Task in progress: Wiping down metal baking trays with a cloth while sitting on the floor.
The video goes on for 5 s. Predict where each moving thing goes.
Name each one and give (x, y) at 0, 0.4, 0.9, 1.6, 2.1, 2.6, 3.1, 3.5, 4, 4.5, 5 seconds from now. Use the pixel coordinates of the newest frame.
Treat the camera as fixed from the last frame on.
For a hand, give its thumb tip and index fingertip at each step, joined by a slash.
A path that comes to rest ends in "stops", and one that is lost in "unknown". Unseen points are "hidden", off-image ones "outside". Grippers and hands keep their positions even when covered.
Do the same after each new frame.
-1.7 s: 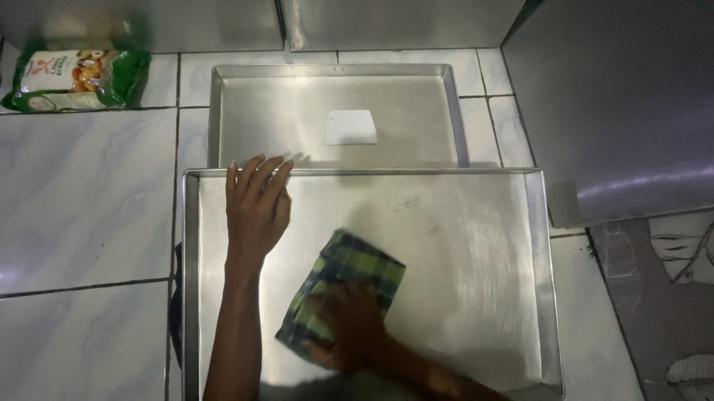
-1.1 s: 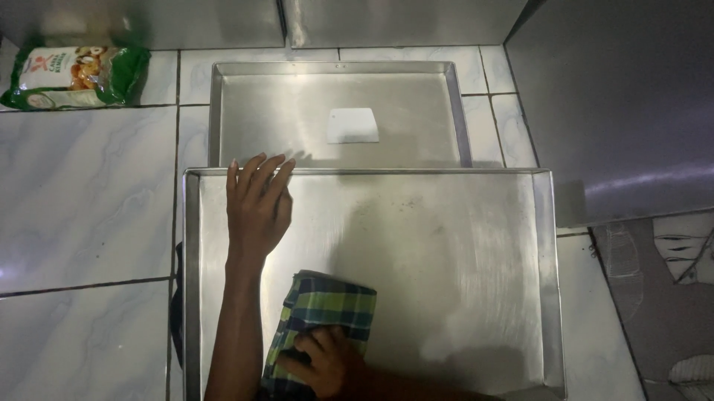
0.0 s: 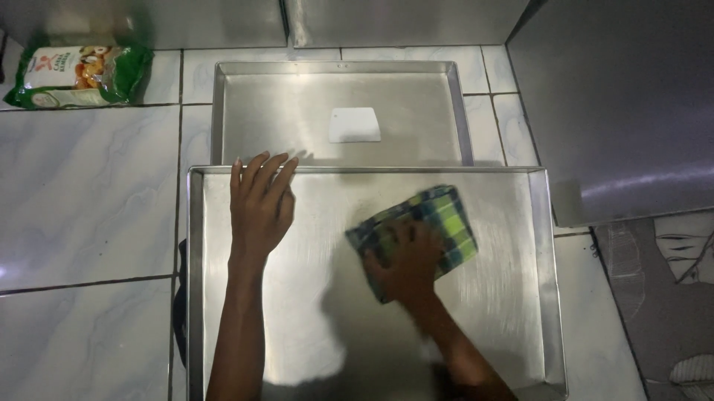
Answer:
green and blue plaid cloth: (413, 242) (475, 228) (488, 228) (405, 250) (329, 325) (321, 335) (355, 284) (430, 238) (490, 233) (453, 238) (379, 270)
right hand: (366, 255)/(391, 224) (437, 223)/(460, 203) (447, 216)/(470, 205) (369, 255)/(380, 235) (293, 381)/(298, 352) (282, 379)/(293, 364) (310, 310)/(333, 290) (390, 233)/(415, 230) (468, 214)/(479, 222) (423, 228)/(439, 227) (339, 282)/(355, 258)

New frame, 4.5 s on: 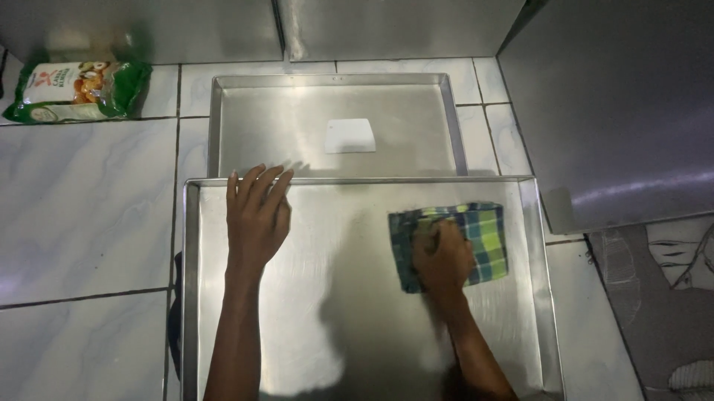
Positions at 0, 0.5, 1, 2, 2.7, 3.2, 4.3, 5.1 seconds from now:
green and blue plaid cloth: (448, 246) (375, 279) (326, 335) (383, 269) (477, 241) (419, 252) (320, 339) (417, 254)
right hand: (419, 237)/(435, 236) (335, 292)/(351, 267) outside/(292, 362) (334, 284)/(363, 271) (438, 224)/(460, 232) (376, 251)/(396, 246) (282, 386)/(300, 375) (366, 251)/(396, 244)

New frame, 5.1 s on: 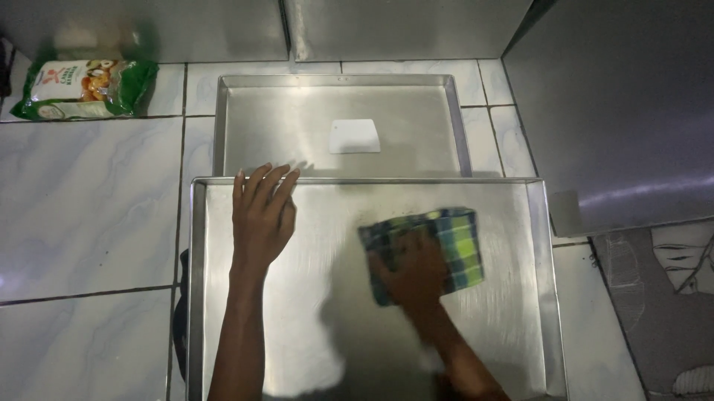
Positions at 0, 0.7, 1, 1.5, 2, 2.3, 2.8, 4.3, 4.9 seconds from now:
green and blue plaid cloth: (422, 255) (486, 246) (459, 248) (376, 283) (327, 348) (325, 347) (360, 297) (448, 257) (353, 309)
right hand: (371, 252)/(400, 245) (439, 228)/(467, 235) (412, 237)/(439, 238) (325, 310)/(347, 278) (289, 392)/(297, 384) (278, 393)/(297, 381) (311, 323)/(333, 299) (397, 246)/(427, 247) (307, 353)/(325, 324)

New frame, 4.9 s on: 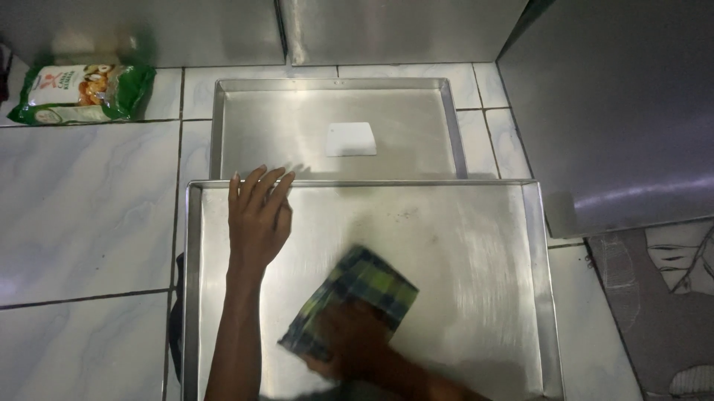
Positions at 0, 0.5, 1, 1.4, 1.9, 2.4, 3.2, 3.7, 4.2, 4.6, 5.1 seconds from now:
green and blue plaid cloth: (349, 311) (320, 355) (341, 319) (386, 282) (460, 255) (469, 254) (361, 302) (322, 354) (329, 333) (363, 292) (452, 250)
right hand: (304, 355)/(321, 327) outside/(294, 394) (295, 360)/(315, 335) (336, 290)/(358, 279) (416, 239)/(439, 248) (431, 233)/(449, 245) (313, 332)/(330, 312) outside/(290, 395) (285, 379)/(305, 354) (319, 312)/(342, 290) (418, 238)/(440, 237)

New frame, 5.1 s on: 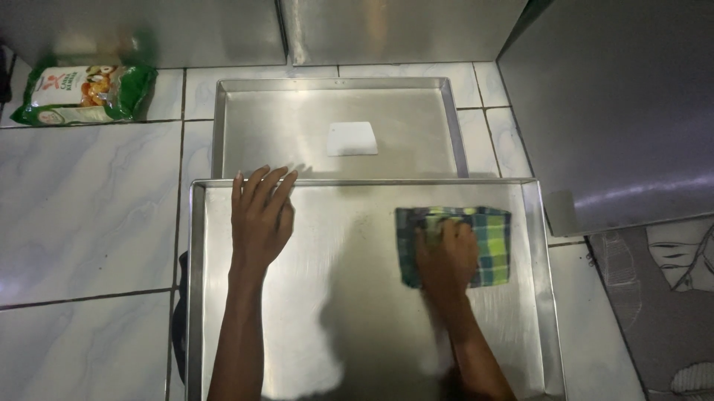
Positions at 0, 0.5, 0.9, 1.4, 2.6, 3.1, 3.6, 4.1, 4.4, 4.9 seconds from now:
green and blue plaid cloth: (453, 247) (467, 245) (410, 262) (334, 324) (379, 277) (464, 244) (465, 245) (375, 282) (332, 326) (318, 351)
right hand: (419, 235)/(441, 234) (432, 231)/(447, 238) (363, 262)/(381, 256) (292, 376)/(299, 338) (342, 280)/(353, 281) (434, 226)/(451, 235) (433, 230)/(448, 240) (334, 294)/(344, 293) (293, 376)/(303, 349) outside/(289, 385)

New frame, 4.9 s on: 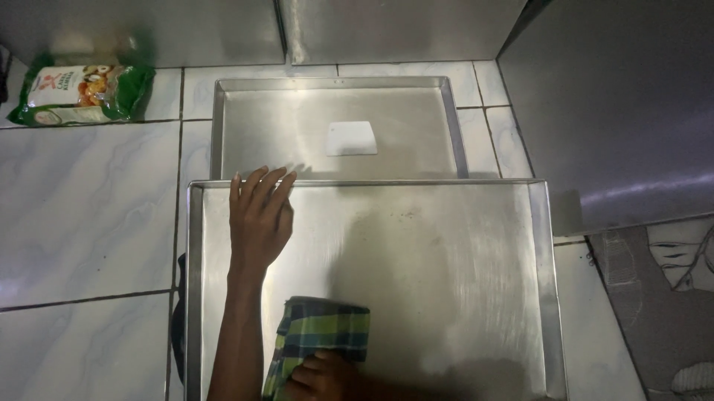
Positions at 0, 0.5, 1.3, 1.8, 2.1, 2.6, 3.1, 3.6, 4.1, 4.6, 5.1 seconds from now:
green and blue plaid cloth: (318, 354) (354, 301) (488, 246) (452, 245) (395, 257) (314, 348) (318, 343) (394, 259) (484, 243) (456, 247) (370, 275)
right hand: outside/(288, 389) (314, 316)/(328, 315) (467, 224)/(478, 243) (419, 230)/(435, 242) (351, 265)/(369, 262) outside/(281, 389) outside/(289, 368) (351, 266)/(371, 268) (459, 222)/(471, 240) (420, 235)/(436, 244) (334, 303)/(347, 294)

